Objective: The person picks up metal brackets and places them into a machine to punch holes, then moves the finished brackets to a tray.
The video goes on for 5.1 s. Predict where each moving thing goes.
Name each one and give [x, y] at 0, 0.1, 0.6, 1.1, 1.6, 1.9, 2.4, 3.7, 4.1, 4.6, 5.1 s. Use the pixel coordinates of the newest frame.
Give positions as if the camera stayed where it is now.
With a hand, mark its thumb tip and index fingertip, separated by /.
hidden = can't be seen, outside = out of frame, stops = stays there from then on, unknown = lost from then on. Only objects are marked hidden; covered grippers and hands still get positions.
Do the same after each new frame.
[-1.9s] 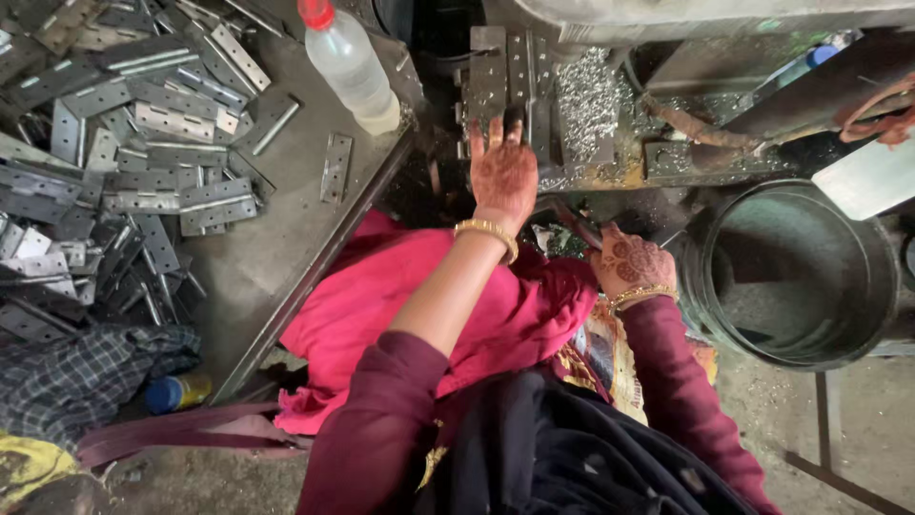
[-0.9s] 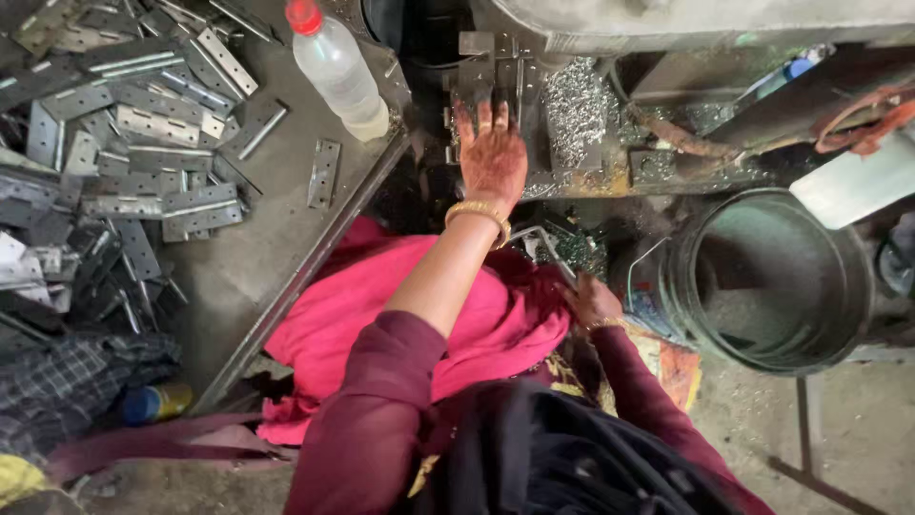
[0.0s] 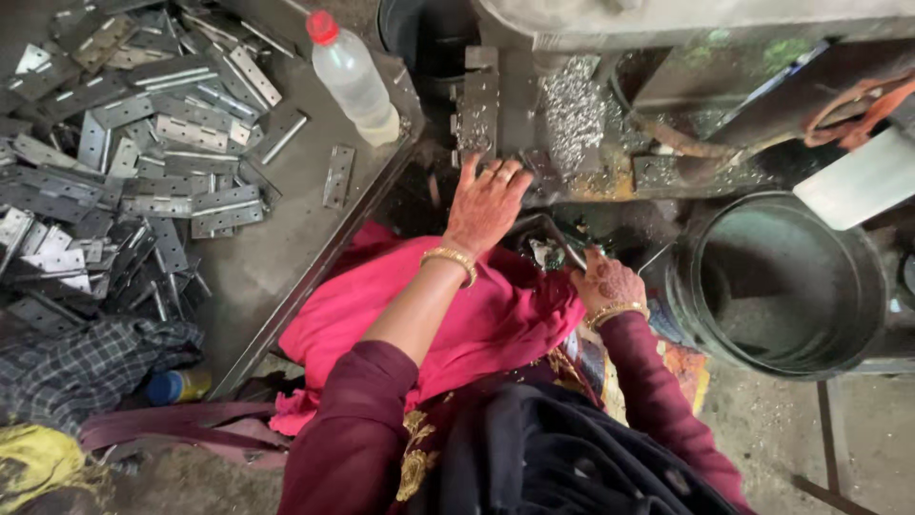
bent metal machine lever: [558, 236] [555, 236] [559, 229] [558, 248] [560, 237] [558, 242] [555, 235] [599, 221] [568, 225] [564, 245] [562, 248]
steel hinge bracket: [535, 172] [525, 135] [517, 150] [509, 129] [508, 106] [506, 97] hidden hidden hidden hidden hidden
narrow steel hinge bracket: [339, 177] [339, 177] [339, 177] [339, 177] [339, 177] [339, 177] [334, 179] [518, 195] [517, 159] [518, 136] [518, 122]
left hand: [519, 189]/[527, 171] [542, 157]/[551, 131] [515, 186]/[511, 180] [515, 168]/[511, 159] [511, 142]/[507, 135] [508, 151]/[506, 149] [395, 179]/[388, 154] [501, 184]/[501, 188] [521, 193]/[516, 175] [516, 163]/[513, 155] [517, 160]/[515, 157]
right hand: [569, 274]/[587, 258] [570, 273]/[588, 260] [573, 266]/[594, 247] [573, 288]/[586, 278] [578, 280]/[592, 277] [567, 280]/[585, 278] [573, 288]/[590, 277] [532, 205]/[530, 196] [588, 261]/[605, 241] [582, 286]/[599, 284] [573, 286]/[591, 285]

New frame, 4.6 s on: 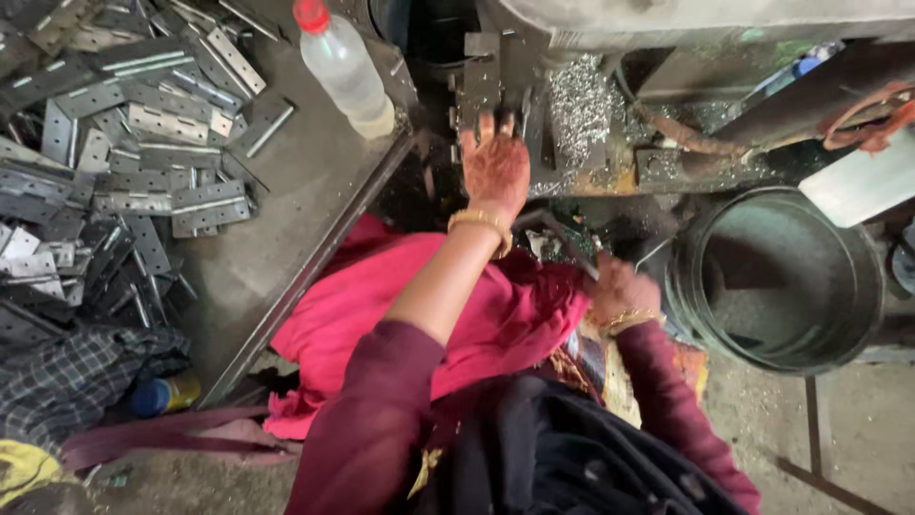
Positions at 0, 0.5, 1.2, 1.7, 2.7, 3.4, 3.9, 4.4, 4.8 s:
bent metal machine lever: [562, 233] [560, 235] [560, 221] [559, 224] [557, 229] [558, 229] [553, 231] [576, 198] [576, 198]
narrow steel hinge bracket: [518, 117] [518, 102] [513, 76] [532, 138] [517, 111] [515, 92] [509, 80] hidden hidden
left hand: [515, 148]/[512, 138] [517, 144]/[514, 141] [513, 122]/[507, 114] [533, 205]/[515, 163] [524, 147]/[518, 135] [514, 131]/[510, 118] [510, 121]/[502, 114] [279, 161]/[276, 149] [282, 152]/[263, 136]
right hand: [579, 275]/[597, 273] [570, 274]/[588, 273] [580, 278]/[597, 274] [573, 264]/[593, 248] [572, 271]/[591, 263] [572, 271]/[589, 264] [558, 273]/[580, 267] [624, 298]/[634, 258] [590, 372]/[594, 339]

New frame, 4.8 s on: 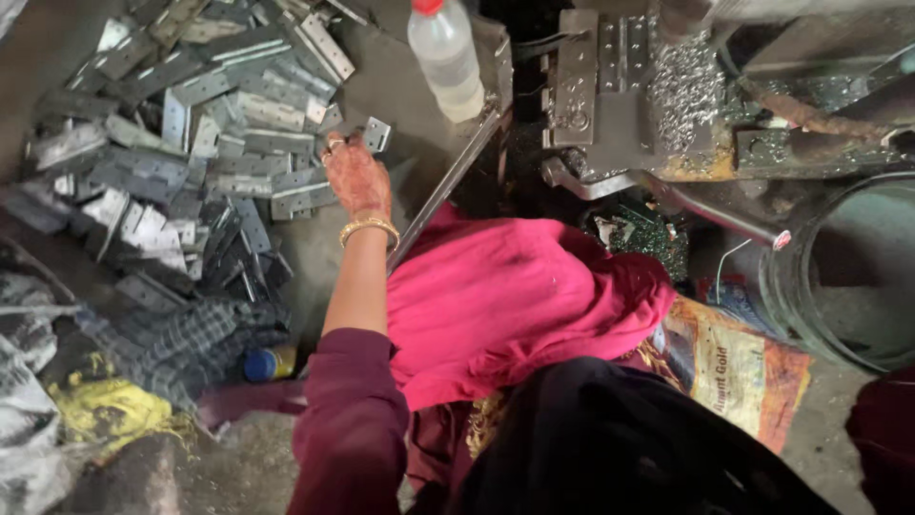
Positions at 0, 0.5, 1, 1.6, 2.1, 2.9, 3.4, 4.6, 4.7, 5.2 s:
bent metal machine lever: [661, 190] [661, 190] [661, 190] [639, 239] [620, 251] stops
dark steel hinge bracket: [360, 136] [373, 173] [416, 195] [606, 151] [599, 110] [599, 95] [628, 160] [608, 140] [606, 126] [608, 103]
left hand: [366, 153]/[351, 137] [360, 181]/[357, 168] [403, 202]/[383, 183] [597, 194]/[593, 185] [590, 159]/[584, 149] [591, 137]/[587, 124] [596, 197]/[595, 171] [602, 182]/[596, 163] [607, 184]/[600, 166] [596, 142]/[597, 126]
right hand: [661, 388]/[667, 355] [668, 398]/[679, 369] [735, 374]/[764, 343] [661, 283]/[680, 260] [636, 302]/[652, 300] [632, 297]/[653, 297] [643, 289]/[661, 276] [642, 292]/[651, 282] [638, 305]/[643, 293] [624, 284]/[640, 279]

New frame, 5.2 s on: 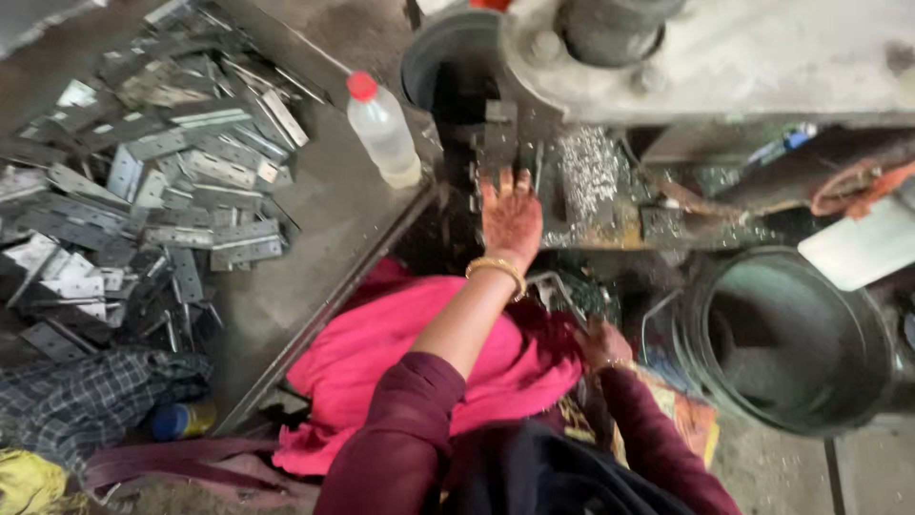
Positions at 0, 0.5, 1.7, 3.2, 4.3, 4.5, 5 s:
steel hinge bracket: [246, 243] [246, 243] [335, 230] [523, 176] [533, 195] [548, 229] [540, 217]
left hand: [529, 200]/[531, 186] [521, 200]/[519, 185] [342, 242]/[344, 217] [531, 200]/[524, 187] [535, 224]/[522, 196] [536, 240]/[530, 224] [528, 239]/[524, 237]
right hand: [569, 329]/[585, 324] [571, 332]/[588, 330] [581, 332]/[598, 320] [577, 332]/[590, 329] [575, 330]/[593, 312] [571, 321]/[593, 308] [581, 321]/[600, 305]

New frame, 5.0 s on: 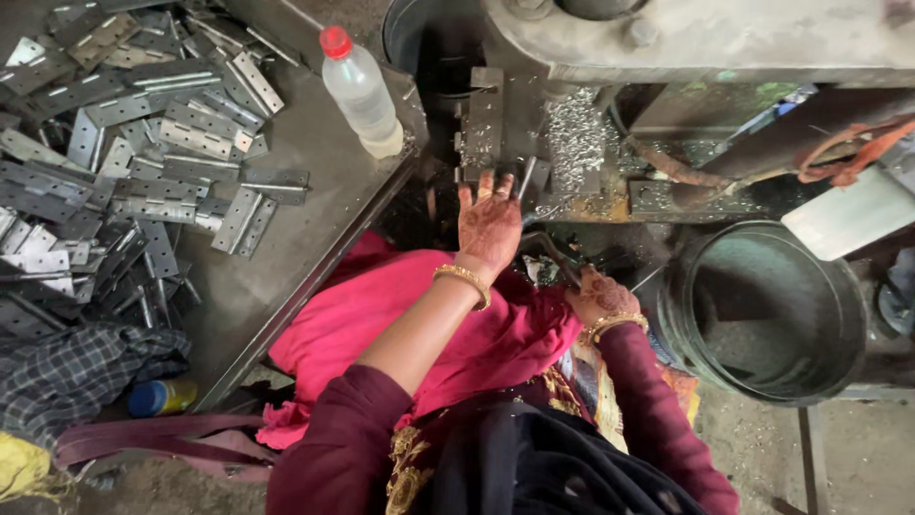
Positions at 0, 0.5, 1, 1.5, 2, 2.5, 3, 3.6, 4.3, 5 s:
bent metal machine lever: [552, 250] [552, 263] [554, 255] [552, 275] [563, 273] [562, 254] [559, 243] [550, 249] [557, 244] [564, 265]
steel hinge bracket: [526, 180] [516, 147] [516, 126] [514, 113] hidden hidden hidden hidden hidden hidden
steel hinge bracket: [243, 222] [243, 222] [243, 222] [243, 222] [293, 209] [338, 198] [335, 207] [328, 216] stops
dark steel hinge bracket: [274, 185] [274, 185] [274, 185] [274, 185] [274, 185] [274, 185] [274, 185] [290, 246] [283, 277] [528, 181]
left hand: [514, 207]/[511, 205] [517, 179]/[514, 174] [516, 165]/[512, 159] [521, 161]/[513, 156] [285, 215]/[285, 185] [356, 212]/[332, 188] [338, 210]/[325, 192] [287, 268]/[285, 228] [284, 292]/[255, 269] [535, 219]/[529, 207]
right hand: [567, 292]/[586, 275] [561, 305]/[572, 303] [568, 301]/[589, 297] [556, 305]/[575, 306] [573, 343]/[564, 303] [578, 305]/[592, 285] [581, 296]/[602, 270] [572, 300]/[595, 282] [574, 297]/[599, 269] [582, 305]/[591, 281]

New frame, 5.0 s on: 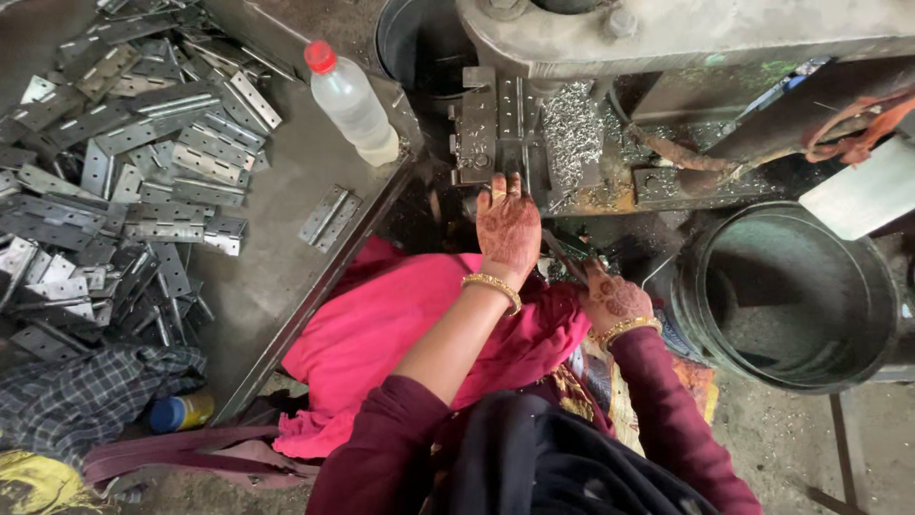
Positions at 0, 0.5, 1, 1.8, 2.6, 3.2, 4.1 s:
dark steel hinge bracket: [516, 172] [506, 146] [492, 121] [515, 175] [508, 157] [502, 129] hidden
left hand: [526, 209]/[520, 198] [515, 184]/[510, 179] [503, 168]/[499, 156] [528, 229]/[517, 191] [508, 188]/[506, 184] [514, 164]/[511, 147] [495, 177]/[487, 146]
right hand: [581, 292]/[590, 268] [577, 306]/[590, 299] [566, 303]/[585, 300] [576, 293]/[594, 284] [583, 285]/[596, 274] [563, 295]/[575, 286] [569, 299]/[585, 297]

